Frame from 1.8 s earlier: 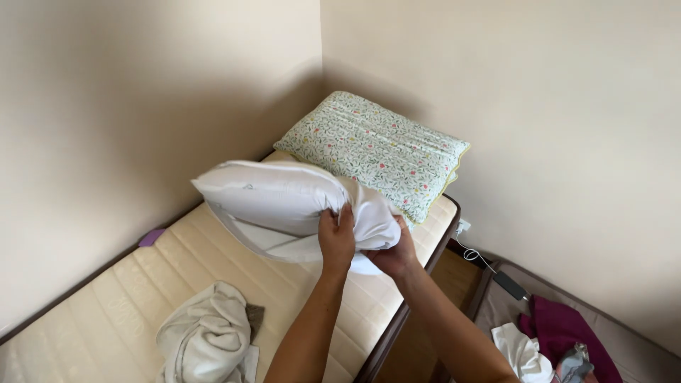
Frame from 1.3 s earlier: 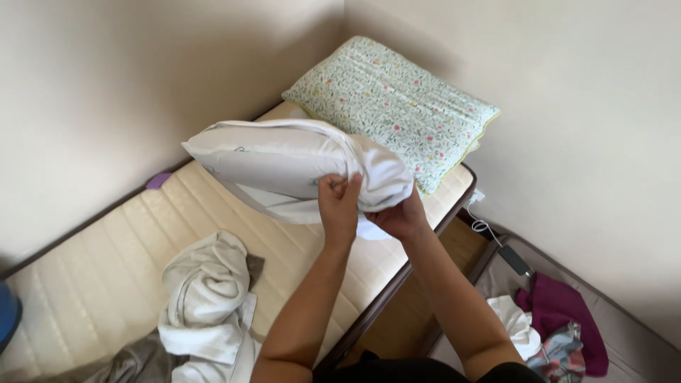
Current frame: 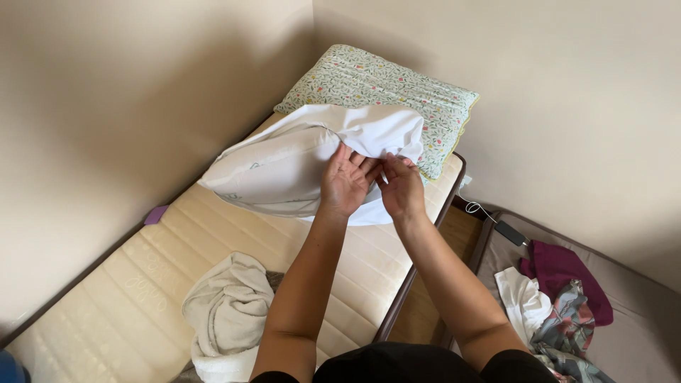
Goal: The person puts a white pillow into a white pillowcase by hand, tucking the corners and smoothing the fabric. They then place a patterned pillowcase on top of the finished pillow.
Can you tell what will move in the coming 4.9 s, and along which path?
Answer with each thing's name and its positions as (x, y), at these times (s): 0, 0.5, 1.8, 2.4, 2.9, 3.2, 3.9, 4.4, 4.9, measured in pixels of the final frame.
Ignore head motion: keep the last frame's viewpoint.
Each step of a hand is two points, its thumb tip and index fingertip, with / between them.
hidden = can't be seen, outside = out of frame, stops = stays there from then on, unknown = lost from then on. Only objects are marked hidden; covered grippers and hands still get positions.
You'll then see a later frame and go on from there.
white pillow: (277, 167) (266, 177) (268, 152) (261, 164) (253, 157) (252, 175) (258, 168) (253, 159) (253, 157)
white pillowcase: (367, 133) (356, 135) (364, 128) (359, 130) (355, 128) (347, 132) (351, 128) stops
left hand: (341, 145)/(358, 129) (314, 142)/(328, 135) (319, 140)/(328, 130) (287, 156)/(318, 129) (295, 136)/(307, 122) (276, 147)/(294, 128) (289, 151)/(300, 136) (296, 139)/(306, 130) (279, 141)/(301, 132)
right hand: (389, 154)/(401, 160) (383, 147)/(389, 157) (375, 152)/(369, 151) (372, 140)/(352, 143) (369, 139)/(349, 137) (370, 140)/(351, 138) (377, 132)/(356, 132) (330, 141)/(328, 144) (338, 133)/(330, 137)

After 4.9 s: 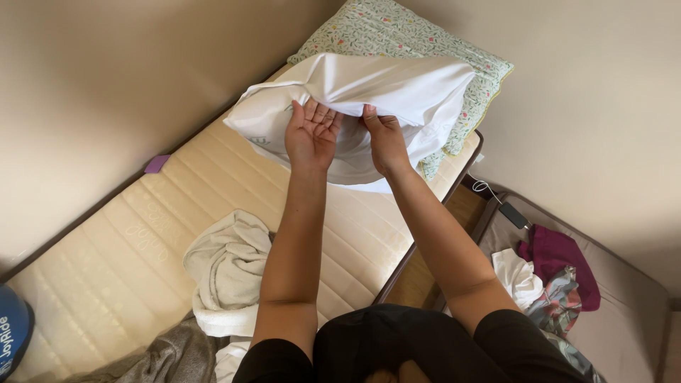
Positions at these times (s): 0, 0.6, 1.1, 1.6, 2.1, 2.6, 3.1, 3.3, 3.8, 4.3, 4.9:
white pillow: (264, 117) (272, 111) (268, 118) (292, 128) (288, 110) (287, 107) (287, 115) (288, 117) (354, 136) (356, 142) hidden
white pillowcase: (378, 90) (383, 90) (395, 101) (390, 99) (389, 93) (396, 92) (391, 104) (390, 104) (400, 94) (399, 99) (391, 100)
left hand: (293, 100)/(318, 91) (312, 102)/(320, 94) (322, 106)/(324, 104) (318, 123)/(317, 124) (323, 111)/(327, 103) (320, 109)/(322, 110) (322, 115)/(323, 116) (300, 103)/(310, 109) (322, 117)/(325, 110) (326, 123)/(327, 118) (335, 128)/(337, 136)
right hand: (363, 96)/(352, 100) (368, 108)/(357, 104) (332, 120)/(336, 127) (354, 112)/(355, 124) (361, 118)/(367, 120) (357, 102)/(360, 131) (353, 121)/(356, 131) (352, 124)/(356, 131) (405, 139)/(409, 140) (445, 143)/(450, 138) (419, 159)/(421, 148)

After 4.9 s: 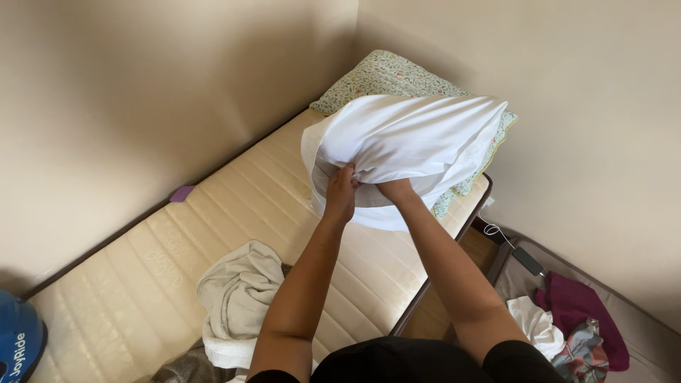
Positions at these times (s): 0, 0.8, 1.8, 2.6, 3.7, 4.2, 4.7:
white pillowcase: (404, 144) (397, 140) (398, 149) (398, 149) (390, 148) (388, 145) (384, 150)
left hand: (353, 166)/(355, 174) (342, 162)/(350, 175) (344, 170)/(342, 167) (349, 159)/(347, 168) (345, 167)/(339, 163) (338, 168)/(340, 168) (348, 185)/(334, 187)
right hand: (430, 197)/(432, 187) (363, 179)/(362, 166) (373, 166)/(368, 169) (369, 168)/(372, 161) (367, 208)/(374, 204) (386, 209)/(385, 193) (401, 167)/(399, 168)

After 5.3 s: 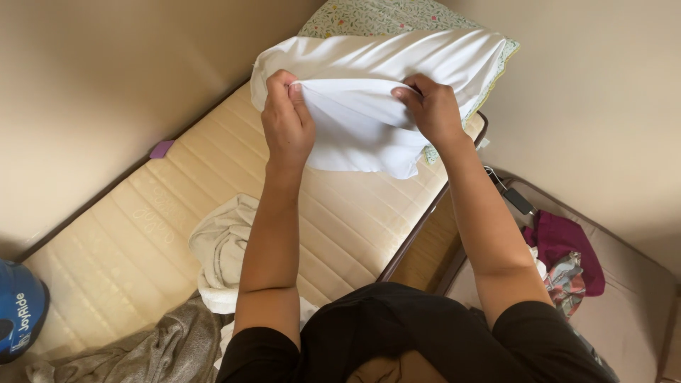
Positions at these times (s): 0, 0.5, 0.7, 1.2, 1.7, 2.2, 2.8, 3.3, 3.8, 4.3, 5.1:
white pillowcase: (372, 94) (377, 104) (377, 106) (382, 106) (379, 109) (385, 113) (393, 136) (382, 135) (361, 143) (363, 138) (375, 148)
left hand: (292, 87)/(294, 83) (320, 77)/(324, 79) (315, 79)/(319, 72) (338, 76)/(342, 67) (364, 71)/(360, 69) (361, 69)/(361, 75) (371, 67)/(376, 74) (321, 87)/(331, 72) (279, 87)/(280, 90) (251, 81)/(267, 88) (368, 95)/(366, 76)
right hand: (396, 91)/(404, 95) (429, 98)/(431, 98) (429, 146)/(435, 117) (477, 85)/(481, 85) (462, 74)/(461, 70) (478, 74)/(479, 72) (501, 56)/(501, 54) (411, 85)/(411, 84) (365, 89)/(368, 86) (401, 64)/(398, 68) (374, 77)/(380, 73)

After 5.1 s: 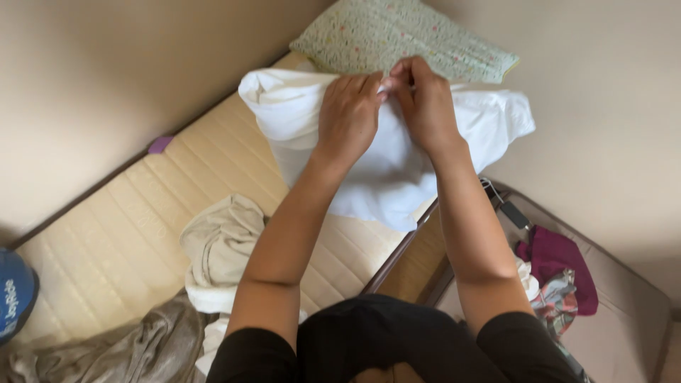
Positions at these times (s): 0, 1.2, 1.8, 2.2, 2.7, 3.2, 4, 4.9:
white pillowcase: (385, 147) (333, 139) (326, 141) (338, 147) (322, 155) (308, 137) (322, 163) (318, 183)
left hand: (382, 95)/(382, 78) (431, 90)/(412, 51) (402, 76)/(397, 80) (403, 76)/(399, 78) (399, 100)/(388, 108) (371, 92)/(386, 83) (303, 89)/(303, 97) (309, 119)/(295, 116)
right hand: (389, 79)/(395, 75) (421, 72)/(422, 78) (447, 87)/(440, 101) (484, 61)/(455, 64) (428, 82)/(413, 76) (383, 160)/(395, 115) (362, 155)/(357, 156) (358, 169)/(356, 172)

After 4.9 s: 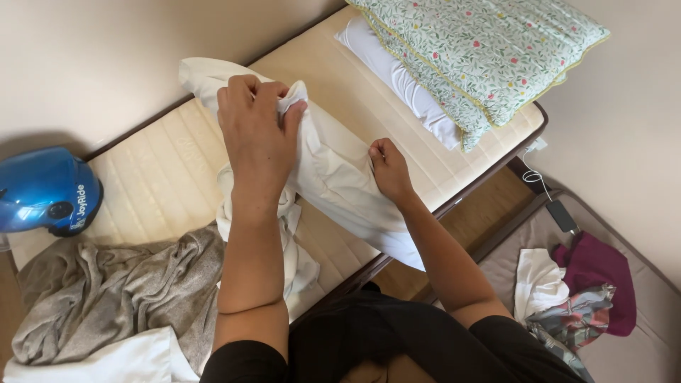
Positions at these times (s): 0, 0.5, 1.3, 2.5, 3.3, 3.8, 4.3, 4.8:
white pillowcase: (319, 165) (296, 195) (291, 215) (345, 200) (347, 202) (343, 209) (351, 206) (364, 162)
left hand: (300, 102)/(284, 97) (329, 184)/(329, 189) (283, 188)/(284, 190) (334, 196)/(334, 196) (344, 184)/(346, 187) (347, 189)/(348, 192) (345, 177)/(344, 181) (364, 141)/(362, 145)
right hand: (374, 149)/(371, 153) (349, 177)/(348, 181) (335, 195)/(337, 196) (367, 206)/(369, 206) (365, 208)/(365, 208) (373, 194)/(373, 198) (393, 183)/(387, 186) (406, 165)/(398, 168)

